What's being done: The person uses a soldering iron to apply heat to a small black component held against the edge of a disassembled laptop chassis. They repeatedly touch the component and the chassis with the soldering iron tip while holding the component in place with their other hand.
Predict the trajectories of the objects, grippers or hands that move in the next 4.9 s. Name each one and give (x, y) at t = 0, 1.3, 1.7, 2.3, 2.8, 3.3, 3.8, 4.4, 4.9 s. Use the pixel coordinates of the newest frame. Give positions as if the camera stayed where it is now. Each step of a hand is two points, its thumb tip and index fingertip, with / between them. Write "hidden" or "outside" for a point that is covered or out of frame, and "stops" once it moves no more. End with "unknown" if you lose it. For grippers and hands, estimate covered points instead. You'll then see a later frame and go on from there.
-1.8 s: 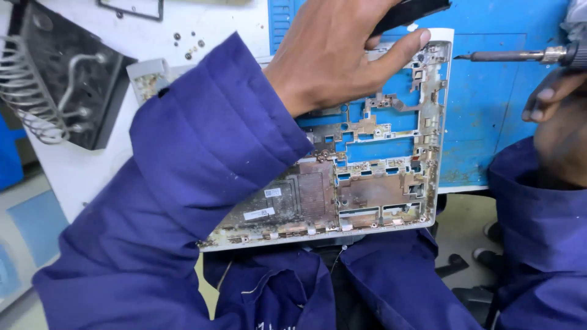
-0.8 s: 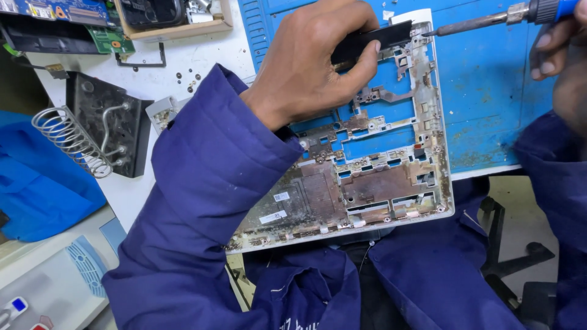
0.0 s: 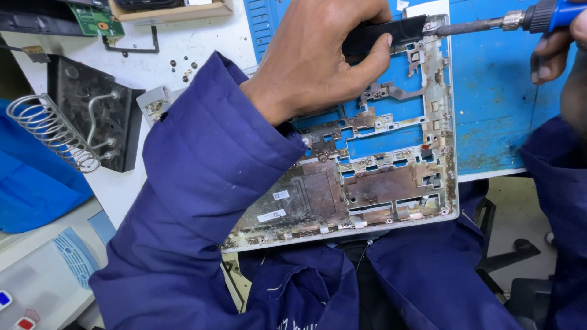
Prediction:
blue-handled soldering iron: (541, 17) (513, 24) (517, 22) (523, 19) (520, 17) (523, 18) (507, 26) (496, 26) (488, 30)
left hand: (387, 37)/(372, 36) (396, 48)/(407, 8) (394, 40)/(398, 8) (391, 34)/(412, 12) (398, 36)/outside (405, 28)/(413, 7) (392, 22)/(416, 6) (388, 25)/(411, 6) (385, 28)/(414, 15)
right hand: (573, 59)/(534, 63) (565, 61)/(544, 34) unknown

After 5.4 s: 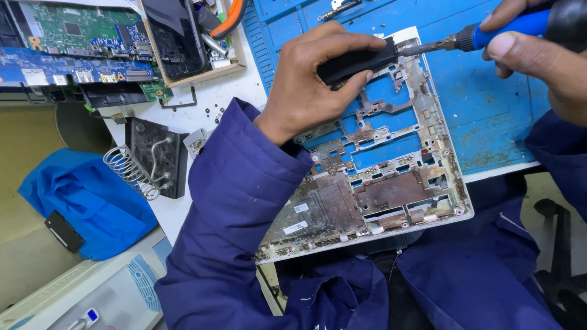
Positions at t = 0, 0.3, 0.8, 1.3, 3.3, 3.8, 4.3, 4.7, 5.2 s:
blue-handled soldering iron: (469, 39) (468, 40) (469, 43) (469, 45) (519, 18) (530, 15) (538, 13) (539, 7) (533, 9)
black plastic strip: (359, 61) (359, 61) (358, 63) (358, 63) (363, 72) (363, 73) (366, 59) stops
left hand: (372, 71)/(377, 42) (373, 70)/(376, 39) (372, 71)/(377, 42) (371, 74)/(375, 43) (387, 80)/(373, 57) (382, 80)/(373, 43) (366, 66)/(370, 47) (363, 67)/(365, 55) (364, 67)/(365, 56)
right hand: (491, 39)/(487, 26) (491, 44)/(487, 29) (491, 49)/(486, 34) (490, 50)/(487, 35) (575, 52)/(554, 26) unknown

